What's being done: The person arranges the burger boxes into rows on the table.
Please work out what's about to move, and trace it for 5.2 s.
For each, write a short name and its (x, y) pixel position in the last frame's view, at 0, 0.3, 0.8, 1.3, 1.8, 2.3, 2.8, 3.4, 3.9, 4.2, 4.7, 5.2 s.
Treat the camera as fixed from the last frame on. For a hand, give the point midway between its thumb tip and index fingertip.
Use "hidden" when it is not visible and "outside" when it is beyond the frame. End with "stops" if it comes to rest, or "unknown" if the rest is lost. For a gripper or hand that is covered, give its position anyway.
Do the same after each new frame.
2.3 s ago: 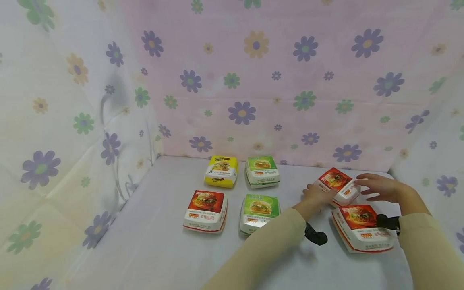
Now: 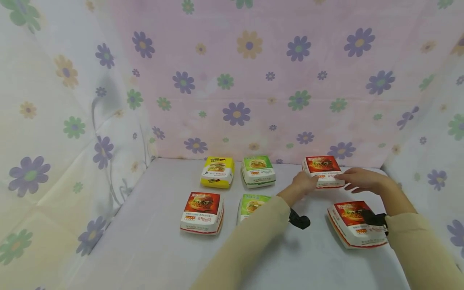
red and white burger box: (323, 172) (316, 166) (307, 166) (305, 168) (303, 171) stops
left hand: (308, 179) (302, 174) (293, 173) (292, 176) (287, 176) (287, 176) (288, 177) (296, 178) (299, 181) (301, 185) (310, 204) (322, 221)
right hand: (334, 180) (323, 174) (314, 173) (310, 174) (310, 178) (308, 177) (309, 177) (314, 175) (312, 179) (317, 185) (341, 194) (361, 202)

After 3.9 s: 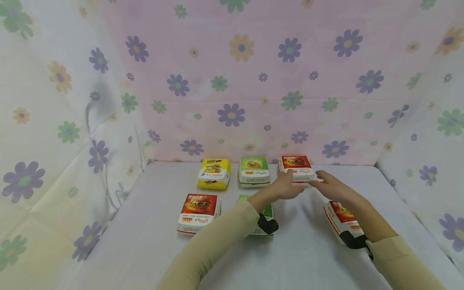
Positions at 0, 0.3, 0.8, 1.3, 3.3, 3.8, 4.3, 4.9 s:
red and white burger box: (347, 220) (347, 220) (347, 220) (347, 220) (351, 221) (350, 221) (348, 220) (331, 214)
left hand: (294, 180) (296, 184) (306, 202) (317, 218) (333, 222) (332, 221) (330, 220) (314, 213)
right hand: (307, 177) (312, 183) (335, 191) (355, 199) (357, 207) (358, 208) (355, 206) (339, 201)

